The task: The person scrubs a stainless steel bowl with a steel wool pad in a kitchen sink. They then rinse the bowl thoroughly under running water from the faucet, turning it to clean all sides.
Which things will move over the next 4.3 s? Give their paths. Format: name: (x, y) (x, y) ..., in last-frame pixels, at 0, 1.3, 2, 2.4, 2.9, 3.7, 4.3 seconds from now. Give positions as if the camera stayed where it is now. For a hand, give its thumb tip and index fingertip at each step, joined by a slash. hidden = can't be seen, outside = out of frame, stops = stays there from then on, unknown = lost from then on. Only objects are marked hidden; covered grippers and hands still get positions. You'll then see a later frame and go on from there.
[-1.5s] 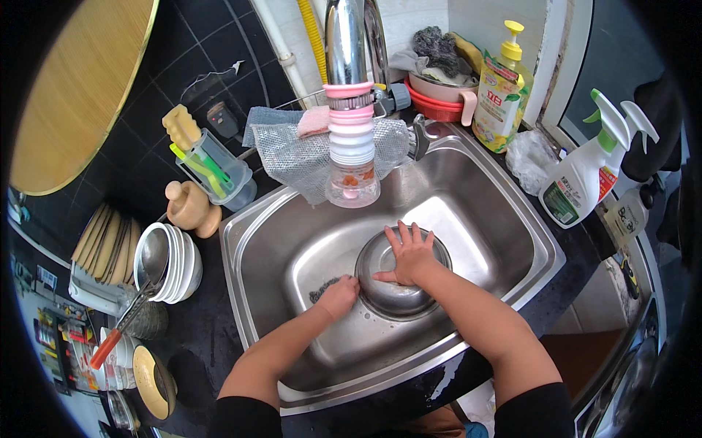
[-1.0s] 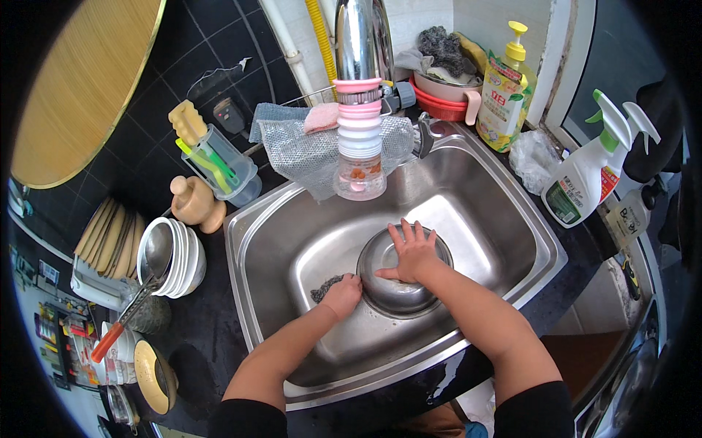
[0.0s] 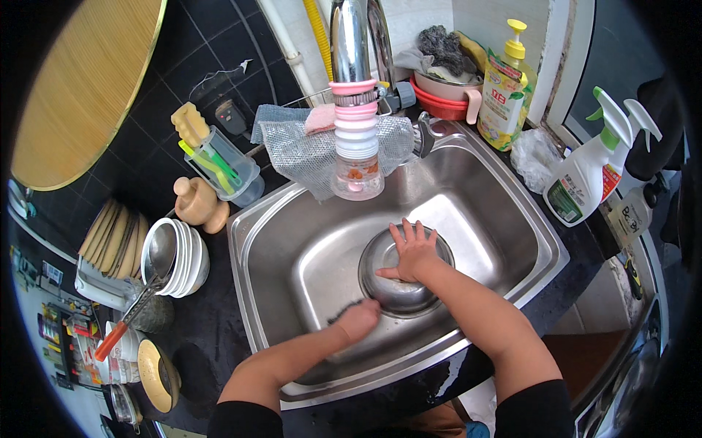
steel wool pad: (347, 312) (352, 316) (354, 312) (360, 320) (351, 302) (350, 300) (350, 291)
left hand: (371, 319)/(372, 316) (362, 304)/(350, 298) (362, 291)/(355, 291) (363, 298)/(361, 295) (357, 287)/(355, 284) (356, 284)/(352, 282) (357, 279)/(353, 273)

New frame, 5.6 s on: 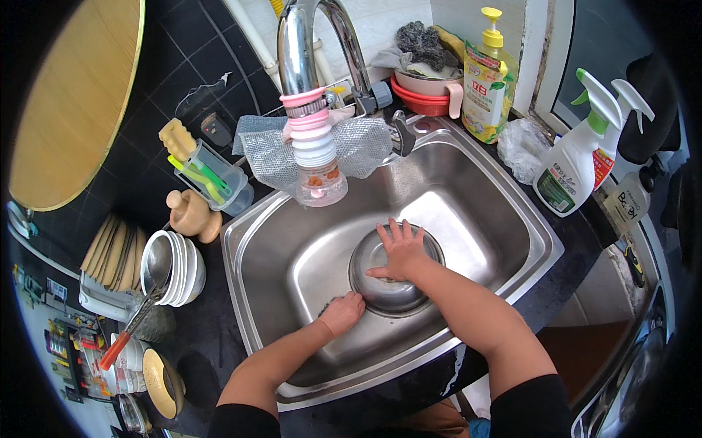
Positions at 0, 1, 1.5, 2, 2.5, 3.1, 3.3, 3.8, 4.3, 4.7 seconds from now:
steel wool pad: (330, 307) (339, 315) (361, 322) (319, 303) (320, 303) (348, 297) (359, 301) (344, 280) (335, 306) (329, 300)
left hand: (358, 312)/(357, 308) (367, 320)/(366, 316) (383, 327)/(382, 321) (349, 302)/(350, 298) (352, 306)/(353, 302) (355, 304)/(351, 301) (364, 305)/(361, 300) (345, 288)/(347, 283) (360, 310)/(365, 304) (355, 306)/(359, 300)

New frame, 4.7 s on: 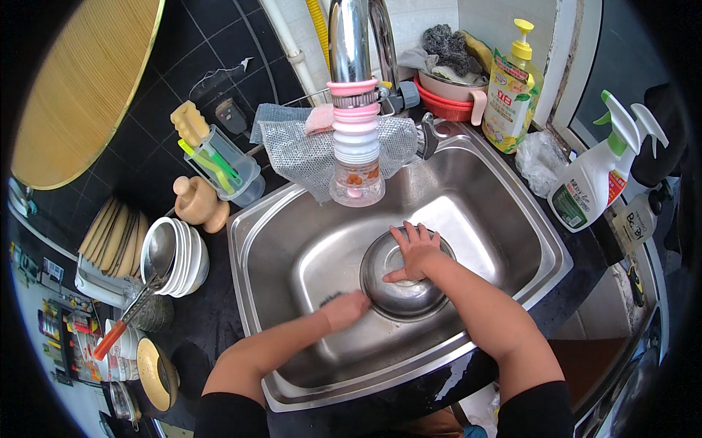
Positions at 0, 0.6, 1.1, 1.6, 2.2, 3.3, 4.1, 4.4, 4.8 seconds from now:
steel wool pad: (332, 299) (324, 285) (326, 280) (324, 287) hidden (381, 321) (383, 322) (320, 286) (322, 279)
left hand: (359, 307)/(363, 300) (354, 291)/(353, 289) (354, 283)/(355, 283) (353, 291)/(353, 288) (359, 317)/(366, 312) (372, 324)/(375, 322) (373, 328)/(379, 320) (349, 290)/(348, 288) (352, 274)/(356, 270)

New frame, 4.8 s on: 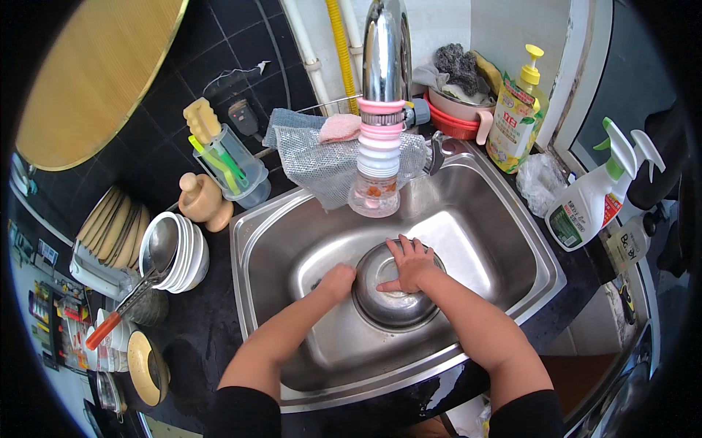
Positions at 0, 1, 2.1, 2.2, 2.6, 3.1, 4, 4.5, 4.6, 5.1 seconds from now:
stainless steel bowl: (399, 284) (399, 283) (385, 286) hidden hidden hidden hidden hidden hidden hidden
steel wool pad: (319, 285) (458, 258) (468, 302) (462, 306) (446, 285) (439, 309) (443, 295) (436, 307) stops
left hand: (350, 281)/(353, 278) (384, 290)/(365, 277) (398, 323)/(404, 257) unknown

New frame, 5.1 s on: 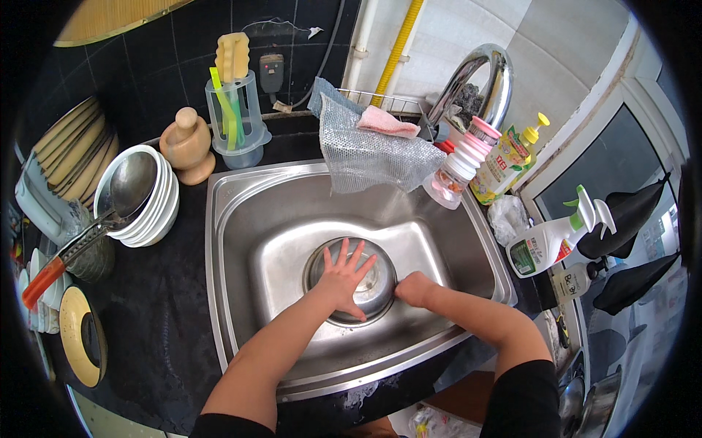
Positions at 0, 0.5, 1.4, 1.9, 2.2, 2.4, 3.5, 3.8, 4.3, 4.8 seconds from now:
stainless steel bowl: hidden hidden (353, 280) (350, 290) (349, 276) (342, 268) (333, 304) (330, 307) (328, 302) (315, 262)
steel wool pad: (388, 313) (389, 315) (412, 294) (401, 291) (402, 273) (399, 264) hidden hidden hidden (397, 292)
right hand: (400, 298)/(398, 298) (393, 313)/(383, 316) (407, 282)/(407, 278) (394, 274)/(388, 269) (395, 255)/(389, 247) (390, 246)/(387, 240) (308, 281)/(305, 273) (297, 301)/(296, 294) (347, 255)/(346, 241) (405, 249)/(395, 235)

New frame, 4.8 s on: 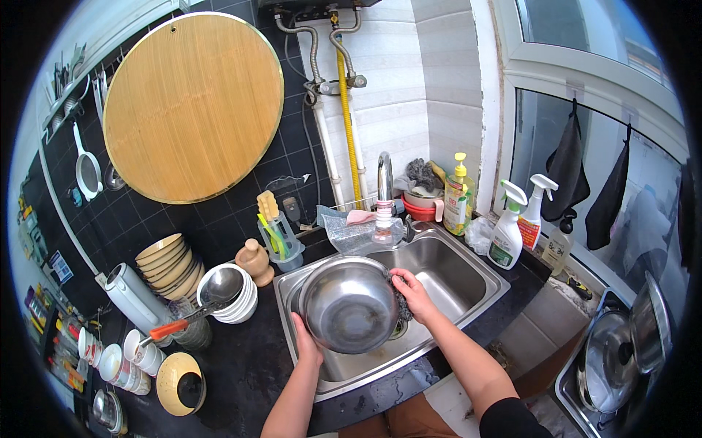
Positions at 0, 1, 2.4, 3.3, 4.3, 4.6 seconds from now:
stainless steel bowl: (349, 304) (372, 323) (370, 318) (357, 314) (348, 302) (352, 303)
steel wool pad: (403, 307) hidden (349, 330) hidden hidden (393, 303)
left hand: (292, 314)/(314, 308) (333, 307)/(342, 324) (333, 308)/(343, 321) (314, 313)/(331, 312) (306, 319)/(321, 313) (307, 314)/(325, 306)
right hand: (395, 278)/(389, 274) (362, 286)/(361, 283) (356, 337)/(350, 333) (381, 301)/(379, 297) (353, 325)/(381, 300) (392, 293)/(397, 284)

